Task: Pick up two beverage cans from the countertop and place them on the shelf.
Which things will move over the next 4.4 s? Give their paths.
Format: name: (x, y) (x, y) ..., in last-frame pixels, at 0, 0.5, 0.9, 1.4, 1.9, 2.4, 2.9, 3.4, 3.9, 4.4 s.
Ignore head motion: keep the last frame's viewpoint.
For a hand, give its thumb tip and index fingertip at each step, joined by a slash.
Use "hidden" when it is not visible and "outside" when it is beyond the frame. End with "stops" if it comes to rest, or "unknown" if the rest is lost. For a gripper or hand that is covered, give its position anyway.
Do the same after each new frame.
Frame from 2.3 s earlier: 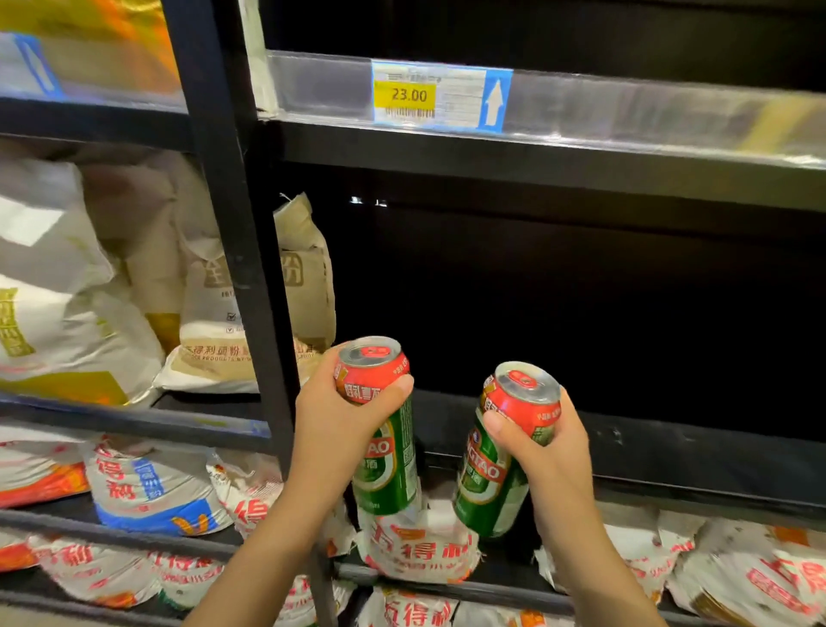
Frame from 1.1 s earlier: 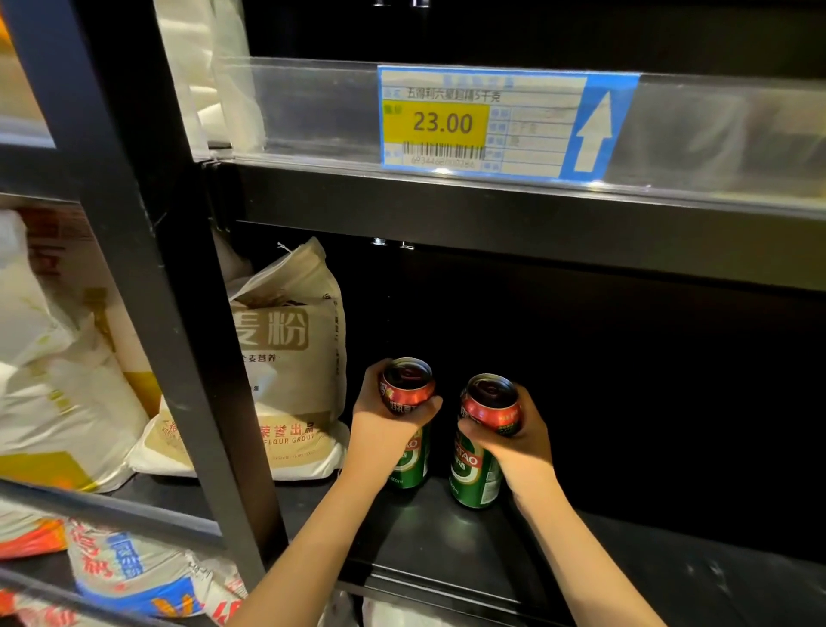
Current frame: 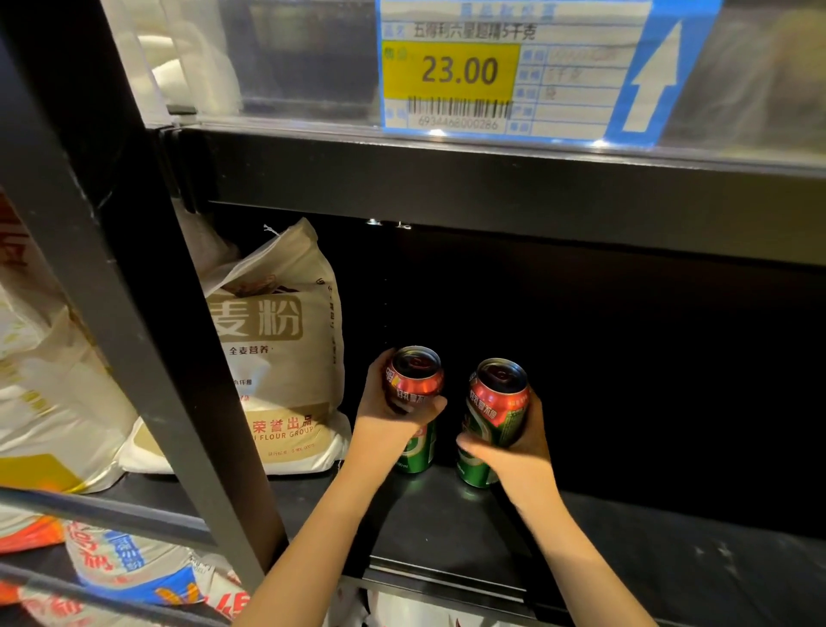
tall green and red Tsingtao beer can: (490, 421) (491, 417) (487, 421) (487, 422) (485, 421) (480, 417) (472, 415) (466, 413) stops
left hand: (438, 405)/(405, 354) (429, 460)/(407, 420) (431, 462)/(394, 421) (424, 469)/(398, 421) (428, 471)/(393, 420) (419, 466)/(393, 416) (420, 464)/(391, 413) (421, 465)/(391, 417) (423, 462)/(391, 414) (415, 469)/(378, 421)
right hand: (449, 446)/(500, 387) (448, 460)/(493, 438) (447, 466)/(477, 442) (445, 470)/(490, 438) (443, 472)/(487, 433) (446, 466)/(483, 435) (437, 467)/(477, 435) (436, 462)/(468, 447) (432, 459)/(461, 461) (431, 470)/(465, 447)

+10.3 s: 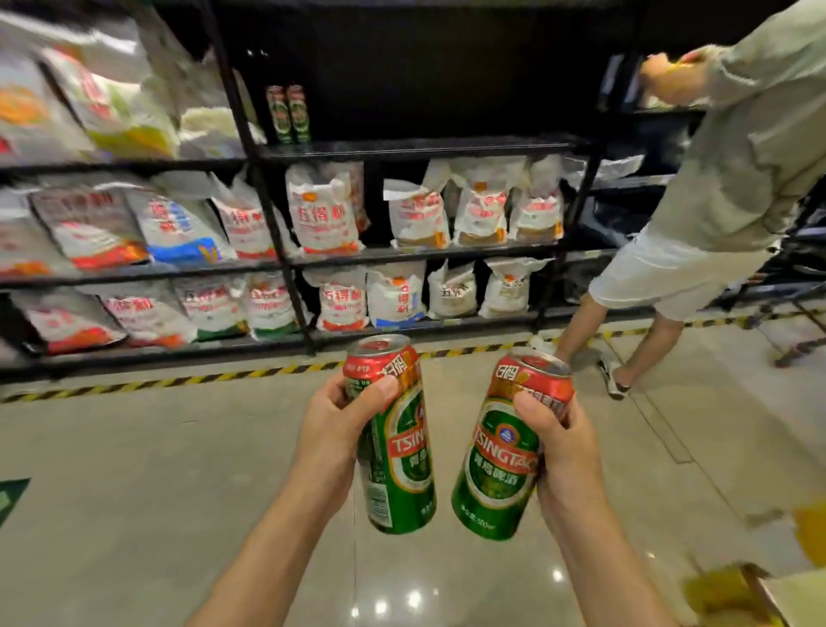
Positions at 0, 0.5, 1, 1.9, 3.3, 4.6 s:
tall green and red Tsingtao beer can: (391, 434) (339, 253) (284, 188) (278, 112) (275, 112) (279, 127)
tall green and red Tsingtao beer can: (511, 446) (405, 248) (340, 174) (310, 106) (293, 105) (304, 123)
left hand: (396, 390)/(392, 364) (339, 212)/(332, 207) (287, 154)/(274, 158) (281, 94)/(274, 89) (282, 106)/(271, 96) (285, 140)/(273, 129)
right hand: (507, 416)/(512, 377) (397, 218)/(405, 218) (332, 153)/(337, 156) (302, 94)/(309, 95) (287, 106)/(294, 95) (297, 142)/(306, 127)

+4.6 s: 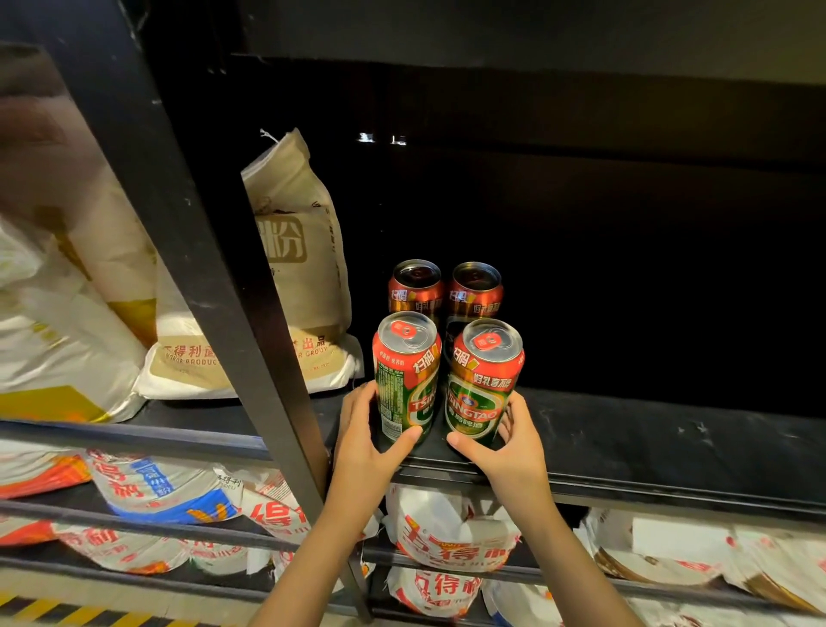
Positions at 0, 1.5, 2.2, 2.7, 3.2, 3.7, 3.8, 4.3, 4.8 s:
left hand: (417, 429)/(386, 380) (422, 431)/(387, 381) (414, 428)/(385, 375) (411, 438)/(365, 383) outside unknown
right hand: (447, 438)/(481, 388) (443, 439)/(477, 387) (443, 431)/(478, 383) (454, 439)/(503, 379) outside unknown

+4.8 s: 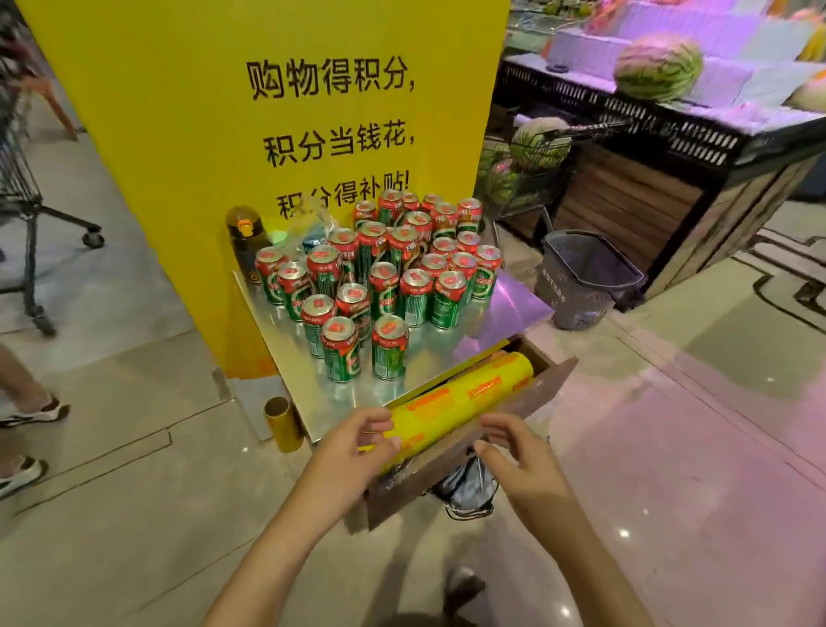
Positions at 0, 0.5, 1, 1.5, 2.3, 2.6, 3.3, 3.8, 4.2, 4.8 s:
tall green and red Tsingtao beer can: (297, 291) (297, 291) (297, 291) (326, 300) (321, 253) (330, 228) (318, 438) outside hidden hidden
tall green and red Tsingtao beer can: (401, 253) (401, 253) (401, 253) (406, 252) (415, 192) (434, 167) (443, 299) outside hidden hidden
left hand: (397, 435)/(397, 412) (339, 345)/(332, 334) (344, 271)/(312, 249) (346, 275)/(323, 246) (352, 217)/(317, 196) (369, 182)/(329, 162) (417, 345)/(326, 343) unknown
right hand: (472, 442)/(472, 420) (438, 297)/(436, 285) (397, 245)/(408, 223) (386, 253)/(412, 234) (401, 188)/(421, 165) (422, 153)/(444, 126) (449, 285)/(402, 253) outside unknown

